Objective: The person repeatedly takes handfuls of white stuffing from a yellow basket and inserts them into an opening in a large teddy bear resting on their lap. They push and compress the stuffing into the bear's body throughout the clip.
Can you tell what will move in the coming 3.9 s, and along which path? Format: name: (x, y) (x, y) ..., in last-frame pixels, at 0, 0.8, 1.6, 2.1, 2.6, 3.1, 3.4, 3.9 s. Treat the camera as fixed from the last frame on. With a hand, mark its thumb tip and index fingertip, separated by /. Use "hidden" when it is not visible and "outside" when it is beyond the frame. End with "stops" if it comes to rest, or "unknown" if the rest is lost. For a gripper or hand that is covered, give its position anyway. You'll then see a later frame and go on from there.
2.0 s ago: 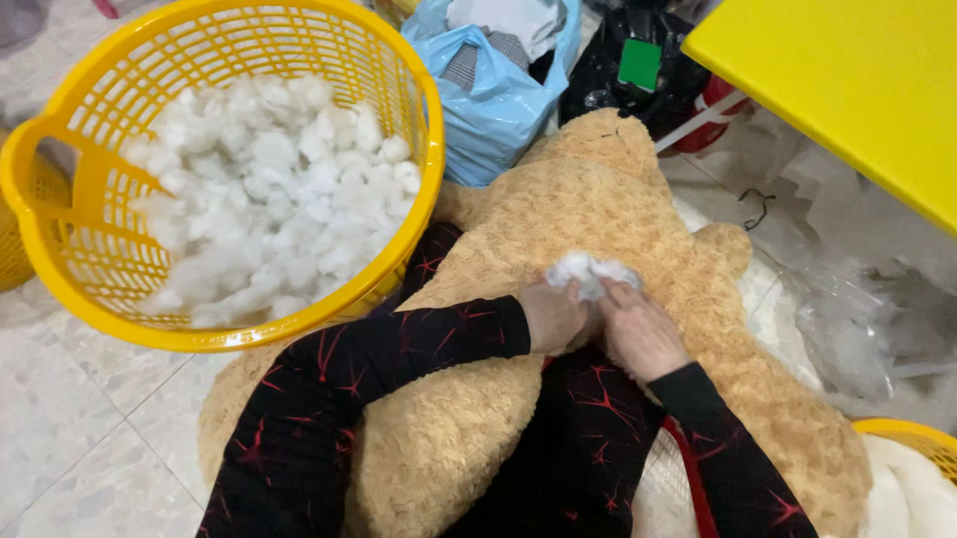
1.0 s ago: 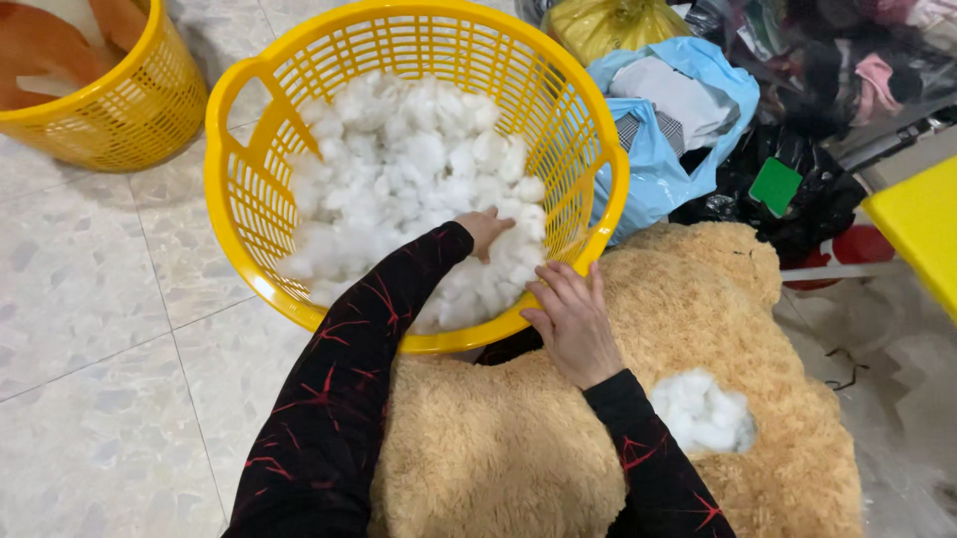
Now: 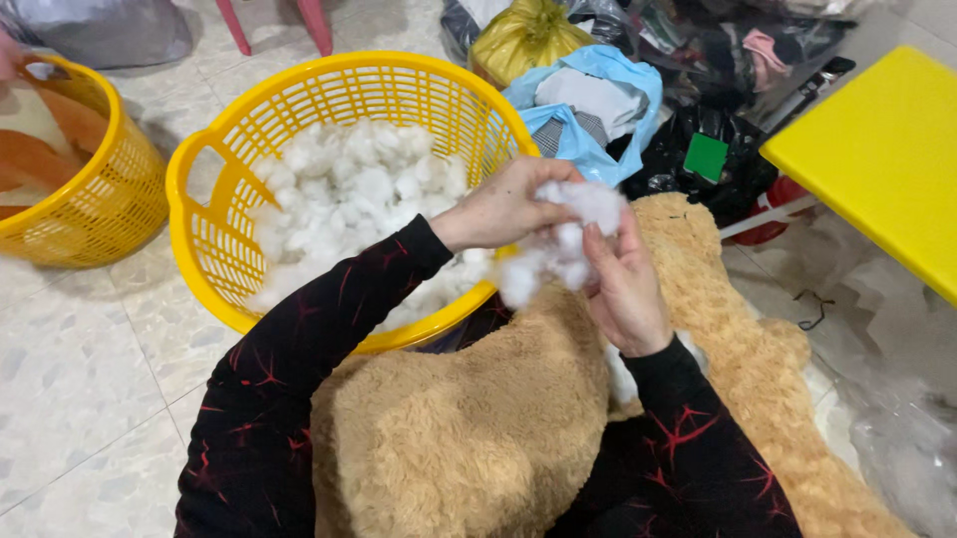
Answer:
handful of white stuffing: (565, 232) (674, 329) (649, 334) (658, 329) (641, 324) (655, 339) (633, 334) hidden
left hand: (574, 215)/(581, 200) (635, 322)/(689, 285) (614, 348)/(614, 333) (611, 373)/(612, 352) (608, 355)/(607, 339) (603, 354)/(604, 346) (560, 273)/(569, 267) (406, 281)/(424, 247)
right hand: (594, 227)/(587, 192) (694, 373)/(689, 327) (657, 368)/(671, 341) (620, 382)/(632, 337) (649, 352)/(652, 326) (616, 360)/(624, 321) (619, 367)/(629, 315) (452, 276)/(454, 254)

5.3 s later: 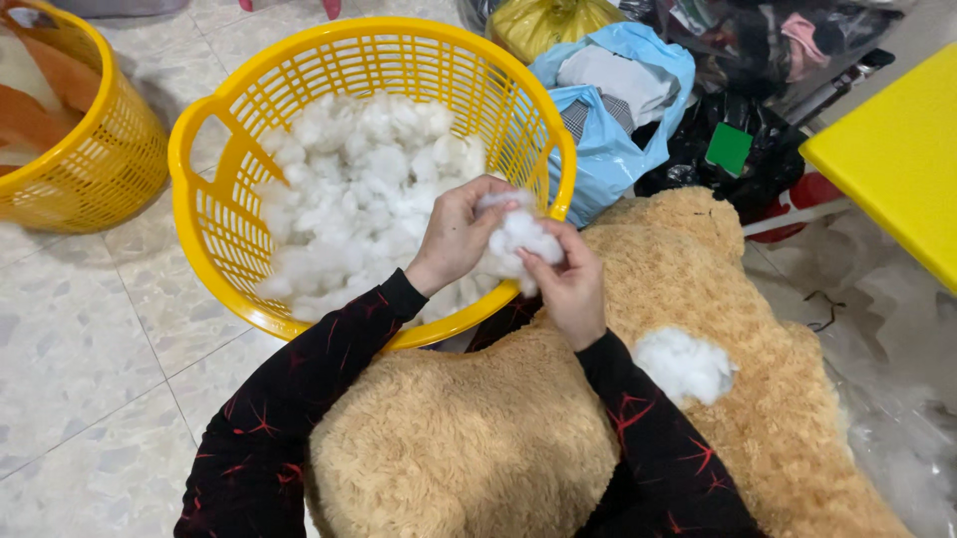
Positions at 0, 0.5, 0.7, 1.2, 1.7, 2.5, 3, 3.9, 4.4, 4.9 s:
large tan teddy bear: (655, 359) (655, 359) (655, 359) (659, 349) (688, 364) (656, 342) (646, 343) (648, 338) (636, 330) (647, 338)
handful of white stuffing: (519, 236) (788, 331) (770, 353) (732, 352) (718, 340) (656, 324) (641, 337) (655, 329) (635, 324) (657, 328)
left hand: (510, 206)/(511, 197) (698, 266)/(689, 257) (698, 349)/(718, 336) (639, 362)/(629, 344) (720, 345)/(730, 331) (630, 376)/(644, 334) (645, 380)/(637, 350) (625, 377)/(621, 363) (635, 360)/(630, 313) (644, 379)/(650, 347)
right hand: (524, 256)/(539, 223) (788, 338)/(795, 330) (788, 361)/(798, 361) (759, 363)/(766, 360) (748, 347)/(750, 343) (657, 379)/(666, 342) (671, 357)/(678, 352) (669, 393)/(664, 368) (663, 336)/(665, 338) (673, 376)/(681, 346)

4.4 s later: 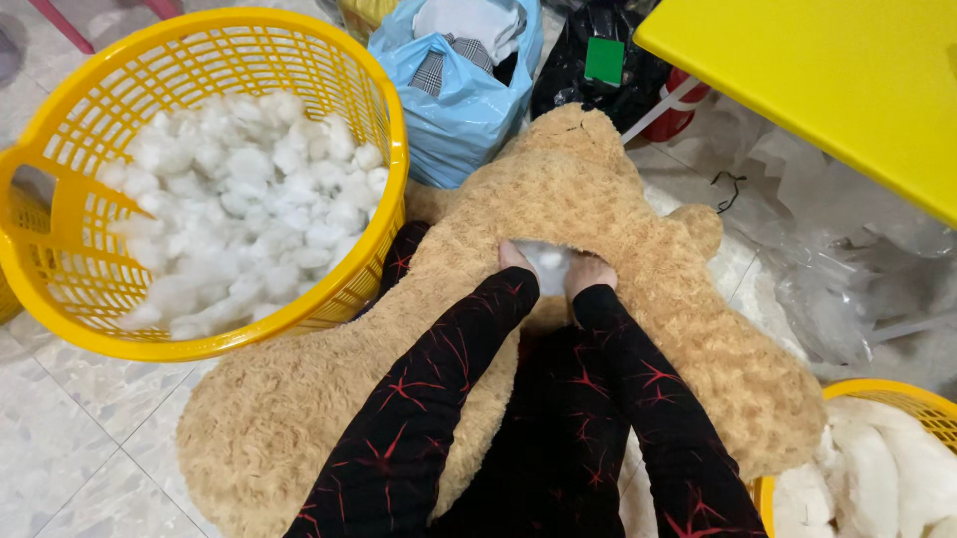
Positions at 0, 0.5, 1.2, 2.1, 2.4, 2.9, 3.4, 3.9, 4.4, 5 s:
handful of white stuffing: hidden hidden hidden (228, 140) (233, 141) (542, 231) (615, 269) (616, 263) (574, 258) (531, 195)
left hand: (540, 300)/(529, 257) (551, 315)/(552, 283) (309, 184)/(319, 165) (236, 159)/(234, 151) (228, 152)/(221, 150) (529, 233)/(536, 207) (549, 250)/(546, 245) (563, 277)/(557, 264) (528, 241)/(537, 246) (527, 206)/(523, 189)
right hand: (571, 270)/(577, 271) (569, 304)/(570, 275) (461, 262)/(458, 232) (299, 311)/(305, 283) (313, 258)/(309, 206) (556, 238)/(554, 225) (639, 266)/(635, 265) (629, 274)/(643, 249) (612, 271)/(610, 269) (558, 290)/(571, 270)

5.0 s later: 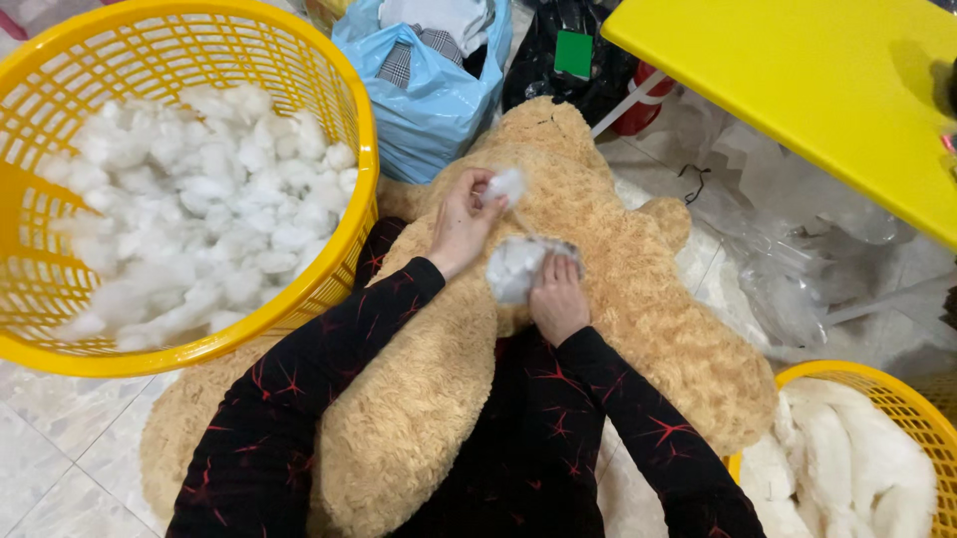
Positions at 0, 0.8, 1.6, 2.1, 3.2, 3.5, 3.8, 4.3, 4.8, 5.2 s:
handful of white stuffing: (504, 188) (545, 241) (539, 255) (527, 270) hidden hidden hidden hidden hidden hidden
handful of white stuffing: hidden hidden hidden hidden (277, 176) (244, 182) (314, 173) (486, 210) (555, 257) (548, 263)
left hand: (501, 199)/(496, 182) (508, 226)/(506, 224) (507, 326)/(508, 280) (319, 161)/(329, 145) (269, 190)/(255, 185) (235, 172)/(228, 183) (218, 186)/(205, 165) (476, 204)/(472, 187) (546, 260)/(545, 245) (515, 281)/(514, 278)
right hand: (535, 283)/(547, 263) (591, 247)/(591, 250) (543, 290)/(542, 256) (541, 302)/(517, 277) (247, 216)/(240, 151) (260, 205)/(251, 153) (322, 190)/(306, 176) (502, 235)/(496, 209) (556, 276)/(568, 243) (557, 282)/(553, 272)

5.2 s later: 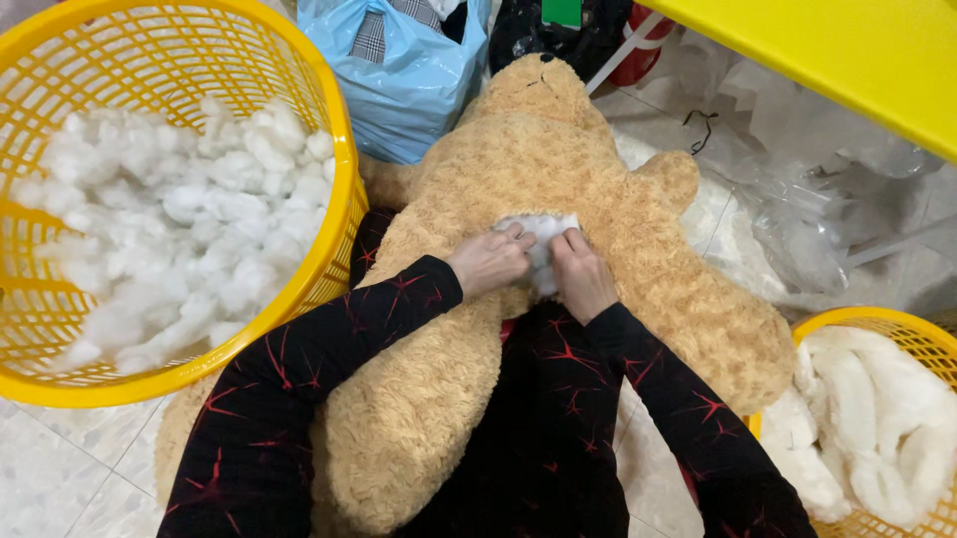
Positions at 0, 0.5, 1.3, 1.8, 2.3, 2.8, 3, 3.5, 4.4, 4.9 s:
handful of white stuffing: (543, 236) (528, 242) (522, 245) hidden hidden hidden hidden hidden hidden hidden
handful of white stuffing: hidden hidden hidden hidden (259, 149) (334, 125) (486, 167) (615, 228) (538, 226) (525, 230)
left hand: (511, 258)/(509, 255) (503, 311)/(485, 303) (517, 272)/(512, 244) (321, 162)/(333, 148) (263, 163)/(267, 155) (314, 147)/(310, 138) (468, 181)/(465, 171) (483, 195)/(474, 188) (536, 238)/(532, 221) (477, 255)/(500, 199)
right hand: (554, 256)/(548, 246) (536, 278)/(522, 256) (549, 253)/(553, 223) (491, 259)/(472, 237) (286, 263)/(286, 252) (383, 180)/(385, 143) (485, 187)/(487, 179) (610, 229)/(607, 234) (548, 244)/(557, 229) (558, 243)/(554, 223)

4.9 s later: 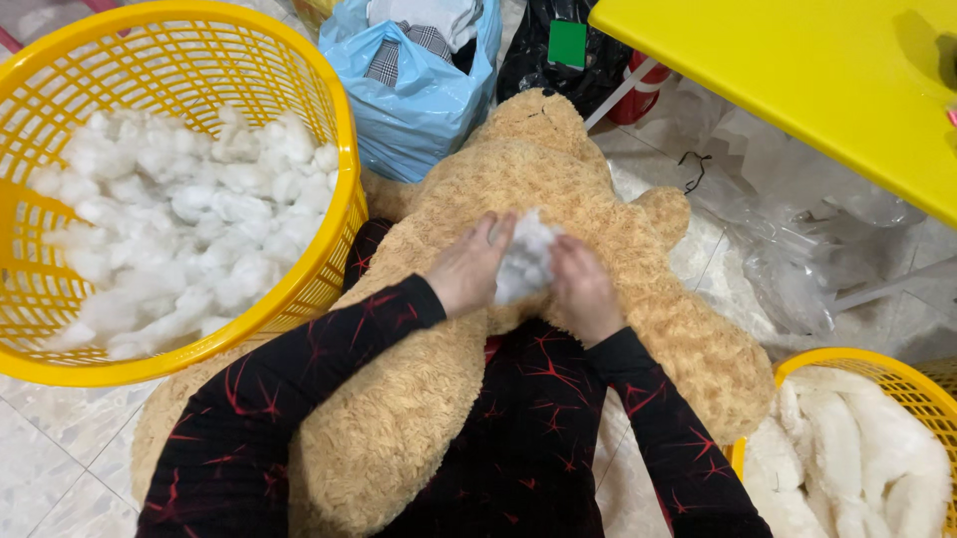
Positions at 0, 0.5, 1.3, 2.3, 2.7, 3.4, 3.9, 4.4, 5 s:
handful of white stuffing: hidden hidden (250, 224) (264, 202) (260, 192) (271, 172) (312, 153) (297, 169) (560, 237)
left hand: (480, 272)/(505, 220) (517, 298)/(513, 255) (238, 232)/(248, 219) (223, 182)/(229, 178) (187, 164)/(203, 163) (236, 189)/(220, 169) (202, 183)/(205, 177) (191, 180)/(192, 177) (530, 254)/(532, 217)
right hand: (559, 266)/(556, 246) (538, 285)/(531, 249) (370, 251)/(350, 241) (267, 221)/(261, 179) (278, 182)/(291, 190) (295, 159)/(295, 152) (305, 172)/(292, 151) (294, 173)/(285, 169) (549, 246)/(540, 225)

